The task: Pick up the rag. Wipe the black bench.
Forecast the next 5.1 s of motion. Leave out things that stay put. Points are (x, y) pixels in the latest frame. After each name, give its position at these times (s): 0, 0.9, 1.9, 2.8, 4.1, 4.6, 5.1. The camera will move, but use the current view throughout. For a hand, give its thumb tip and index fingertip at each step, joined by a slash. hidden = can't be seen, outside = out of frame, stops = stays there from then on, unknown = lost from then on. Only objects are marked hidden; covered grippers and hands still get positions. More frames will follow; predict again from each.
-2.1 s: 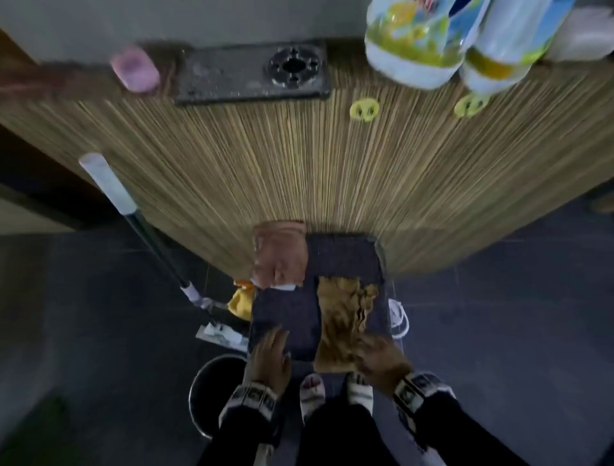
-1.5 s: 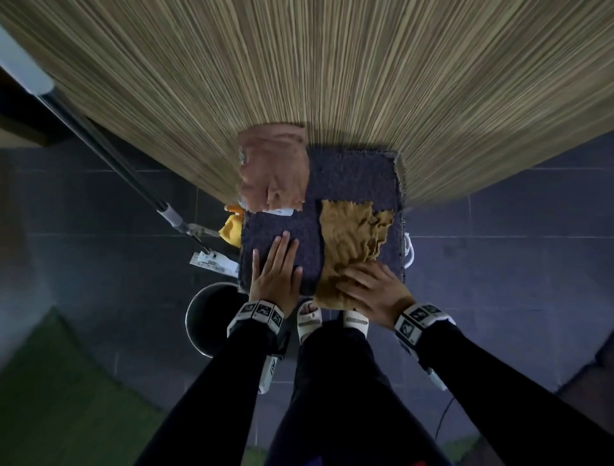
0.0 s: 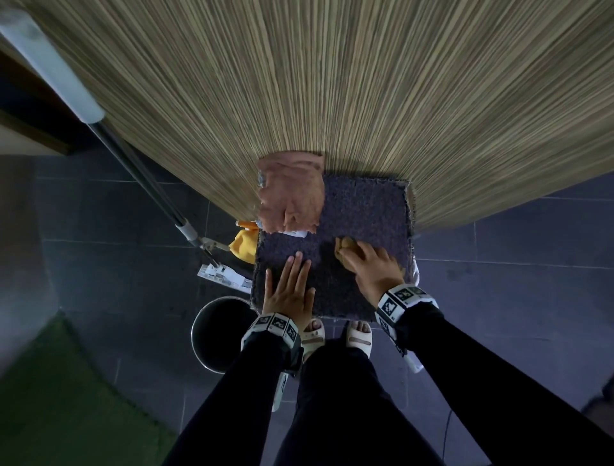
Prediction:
mustard-brown rag: (349, 252) (400, 292) (316, 393) outside outside outside outside
left hand: (311, 286)/(305, 256) (317, 304)/(319, 277) outside outside outside outside outside
right hand: (358, 273)/(341, 247) (386, 307)/(380, 270) (329, 449)/(296, 435) outside outside outside outside

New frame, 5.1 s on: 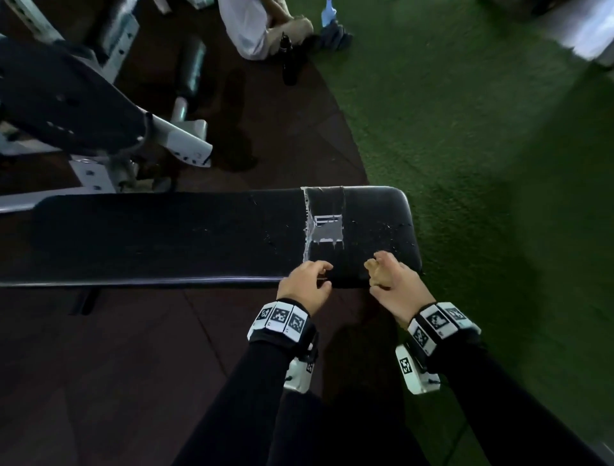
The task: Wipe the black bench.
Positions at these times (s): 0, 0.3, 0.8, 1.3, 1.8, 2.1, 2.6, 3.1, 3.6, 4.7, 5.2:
mustard-brown rag: (378, 271) (358, 251) (352, 252) (388, 262) (398, 238) (366, 260) (406, 235) (412, 272) (400, 276) (412, 231) (410, 208)
left hand: (329, 281)/(332, 265) (323, 265)/(324, 247) (322, 258)/(323, 241) (323, 259)/(324, 242) (323, 259)/(323, 242) (323, 260)/(324, 242) (324, 251)/(323, 235) (325, 253)/(322, 234) (324, 254)/(322, 235) (324, 253)/(315, 230) (324, 252)/(314, 230)
right hand: (371, 288)/(373, 256) (358, 262)/(361, 247) (350, 264)/(350, 244) (383, 276)/(386, 255) (396, 250)/(401, 233) (363, 272)/(361, 252) (401, 245)/(406, 228) (405, 270)/(429, 263) (383, 271)/(410, 267) (405, 237)/(404, 234) (404, 212)/(406, 203)

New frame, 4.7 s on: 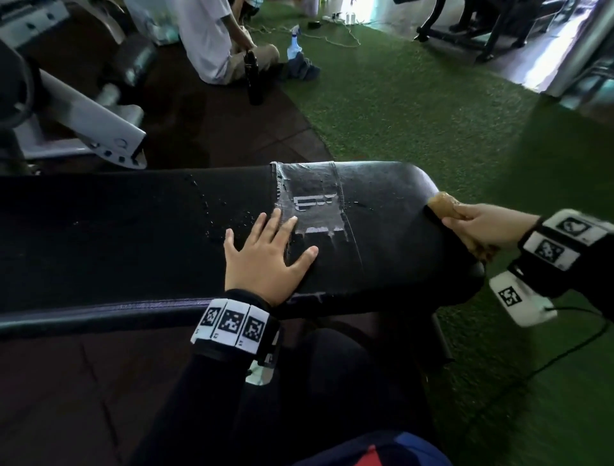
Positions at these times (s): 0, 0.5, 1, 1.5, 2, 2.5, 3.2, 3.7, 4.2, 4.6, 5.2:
mustard-brown rag: (451, 211) (433, 188) (428, 182) (351, 182) (396, 189) (372, 172) (363, 164) (343, 162) (327, 165) (266, 169) (307, 187)
left hand: (314, 246)/(295, 214) (315, 246)/(295, 213) (316, 245)/(295, 214) (316, 244)/(295, 213) (316, 245)/(295, 214) (315, 245)/(295, 214) (239, 245)/(222, 215) (218, 241)/(204, 213) stops
right hand: (442, 220)/(437, 219) (427, 192)/(424, 183) (423, 187)/(419, 179) (362, 198)/(345, 177) (403, 208)/(385, 185) (378, 184)/(365, 164) (366, 169)/(360, 168) (329, 161)/(333, 166) (308, 165)/(307, 169) (251, 173)/(249, 172) (320, 204)/(291, 185)

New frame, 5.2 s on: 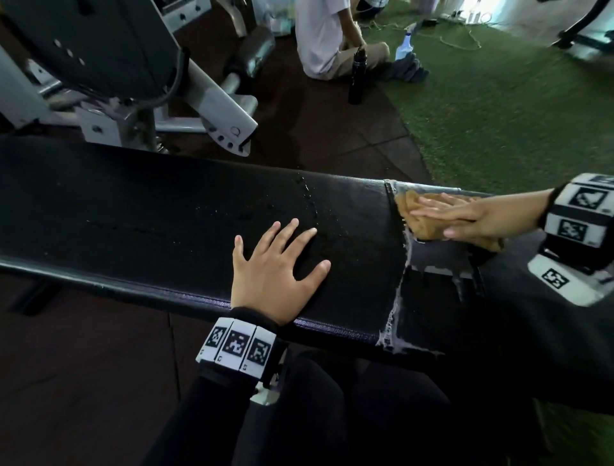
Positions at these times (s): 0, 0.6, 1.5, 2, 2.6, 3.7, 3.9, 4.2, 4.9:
mustard-brown rag: (432, 216) (377, 225) (410, 257) (384, 249) (400, 325) (314, 282) (316, 310) (348, 308) (328, 324)
left hand: (327, 260)/(313, 224) (327, 260)/(312, 225) (320, 266)/(311, 232) (279, 266)/(277, 234) (271, 266)/(274, 236) (261, 263)/(263, 237) (265, 287)/(258, 264) (362, 292)/(299, 267) (361, 311)/(271, 302)
right hand: (444, 240)/(413, 211) (388, 241)/(354, 219) (419, 275)/(380, 247) (386, 267)/(363, 236) (422, 353)/(375, 327) (322, 305)/(291, 274) (314, 349)/(284, 301) (407, 296)/(410, 256) (421, 305)/(422, 275)

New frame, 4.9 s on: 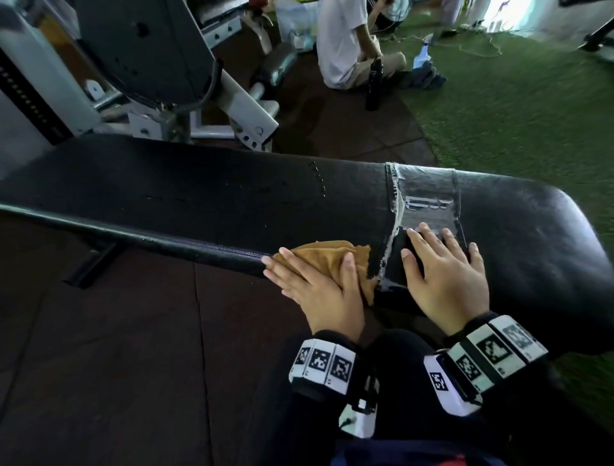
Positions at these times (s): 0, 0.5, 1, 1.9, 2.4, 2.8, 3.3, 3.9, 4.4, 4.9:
mustard-brown rag: (328, 265) (281, 256) (210, 221) (209, 222) (286, 252) (224, 227) (314, 243) (289, 231) (295, 164) (278, 202)
left hand: (355, 253)/(283, 249) (307, 248)/(237, 247) (220, 208)/(189, 200) (225, 211)/(204, 195) (293, 266)/(297, 232) (237, 212)/(220, 193) (310, 216)/(299, 191) (199, 217)/(200, 198) stops
right hand: (407, 253)/(411, 232) (372, 240)/(383, 220) (370, 241)/(384, 225) (373, 242)/(384, 227) (376, 244)/(385, 225) (375, 244)/(384, 226) (371, 244)/(379, 221) (282, 239)/(276, 211) (294, 167)/(297, 150) (271, 218)/(267, 188)

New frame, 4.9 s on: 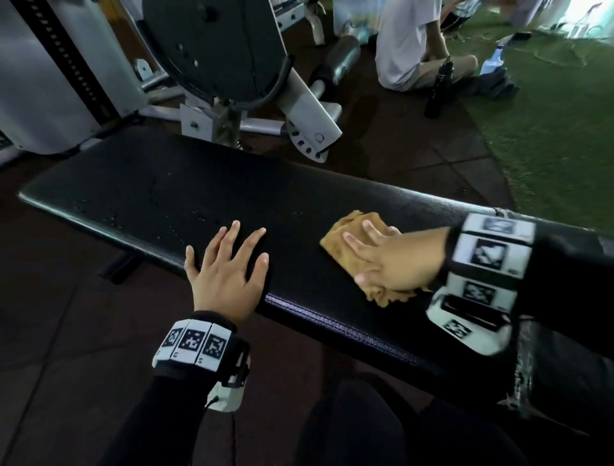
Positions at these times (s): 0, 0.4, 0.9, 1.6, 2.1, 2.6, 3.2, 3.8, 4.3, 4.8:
mustard-brown rag: (363, 252) (409, 202) (361, 228) (451, 207) (447, 212) (382, 179) (357, 178) (265, 161) (285, 205) (241, 165)
left hand: (263, 254)/(262, 227) (263, 254)/(261, 227) (262, 255)/(260, 226) (261, 238)/(237, 210) (273, 244)/(236, 218) (265, 217)/(228, 205) (267, 229)/(229, 210) (241, 227)/(178, 200) (244, 228)/(176, 195) (242, 219)/(176, 196)
right hand: (353, 273)/(347, 229) (405, 212)/(403, 180) (361, 246)/(346, 213) (445, 213)/(433, 188) (444, 212)/(443, 194) (367, 175)/(355, 179) (345, 175)/(341, 178) (260, 157)/(260, 149) (304, 221)/(284, 216) (244, 184)/(234, 168)

